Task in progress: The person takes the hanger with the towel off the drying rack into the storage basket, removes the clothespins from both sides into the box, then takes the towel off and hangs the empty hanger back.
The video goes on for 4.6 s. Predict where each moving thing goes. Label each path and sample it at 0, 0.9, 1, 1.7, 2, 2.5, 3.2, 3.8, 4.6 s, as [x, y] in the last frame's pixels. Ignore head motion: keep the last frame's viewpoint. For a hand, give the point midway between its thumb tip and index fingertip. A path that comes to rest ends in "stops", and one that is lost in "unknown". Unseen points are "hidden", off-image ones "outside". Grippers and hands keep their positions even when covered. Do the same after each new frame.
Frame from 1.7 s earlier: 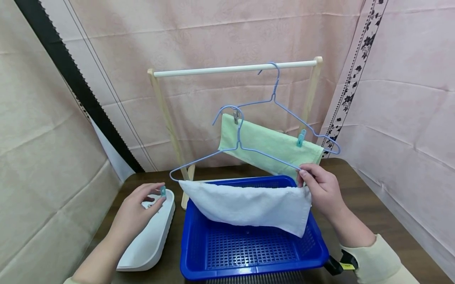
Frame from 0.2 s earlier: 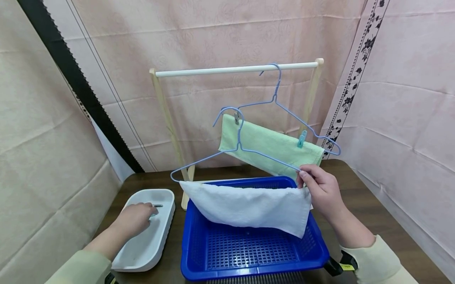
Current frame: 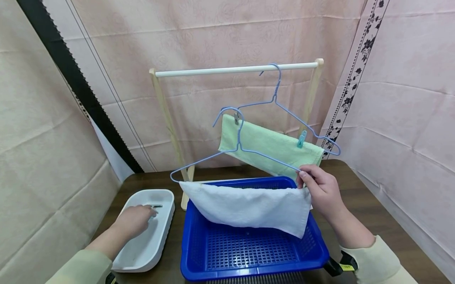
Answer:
left hand: [149, 220] [152, 219] [152, 219] [152, 219] [150, 220] [152, 213] [159, 202] [171, 196] [180, 187]

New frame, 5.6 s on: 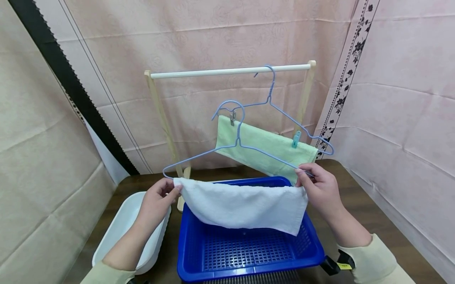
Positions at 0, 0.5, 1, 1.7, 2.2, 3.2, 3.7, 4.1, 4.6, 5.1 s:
left hand: [179, 185] [183, 188] [188, 194] [193, 204] [194, 210] [198, 219] [202, 223] [205, 226] [207, 230] [207, 233]

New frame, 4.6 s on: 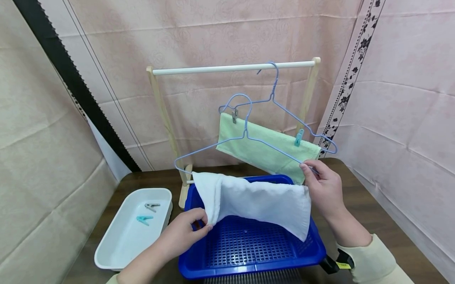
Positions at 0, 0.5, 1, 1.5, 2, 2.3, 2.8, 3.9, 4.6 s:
left hand: [209, 228] [209, 231] [207, 229] [204, 221] [196, 205] [192, 194] [191, 184] [195, 193] [197, 199]

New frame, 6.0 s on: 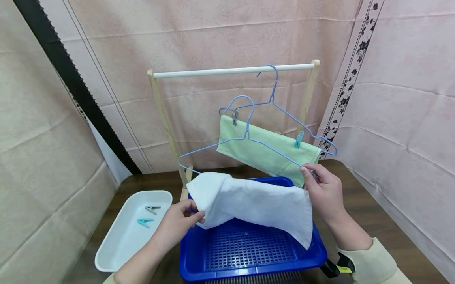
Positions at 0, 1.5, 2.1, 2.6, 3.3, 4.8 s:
left hand: [202, 214] [202, 220] [194, 216] [189, 205] [194, 187] [201, 197]

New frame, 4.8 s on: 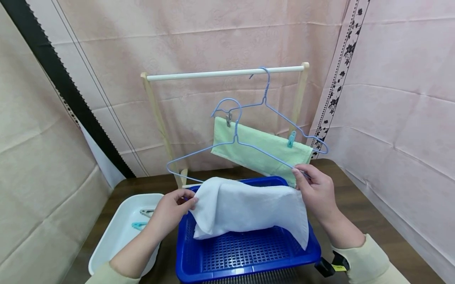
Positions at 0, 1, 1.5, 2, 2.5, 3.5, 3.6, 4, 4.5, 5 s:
left hand: [196, 199] [199, 212] [201, 218] [202, 217] [205, 207] [208, 193] [208, 194] [207, 200] [205, 208] [205, 213]

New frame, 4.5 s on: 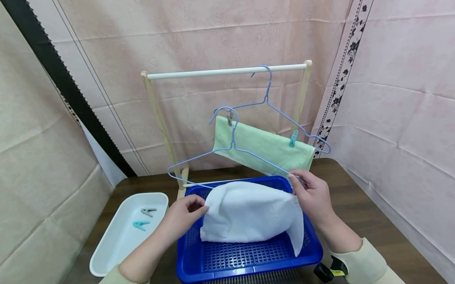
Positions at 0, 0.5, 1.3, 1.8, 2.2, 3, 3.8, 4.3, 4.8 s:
white towel: [251, 213] [251, 214] [251, 214] [251, 214] [251, 214] [251, 214] [250, 213] [247, 225] [249, 234]
blue wire hanger: [233, 148] [234, 150] [237, 147] [237, 147] [239, 146] [240, 145] stops

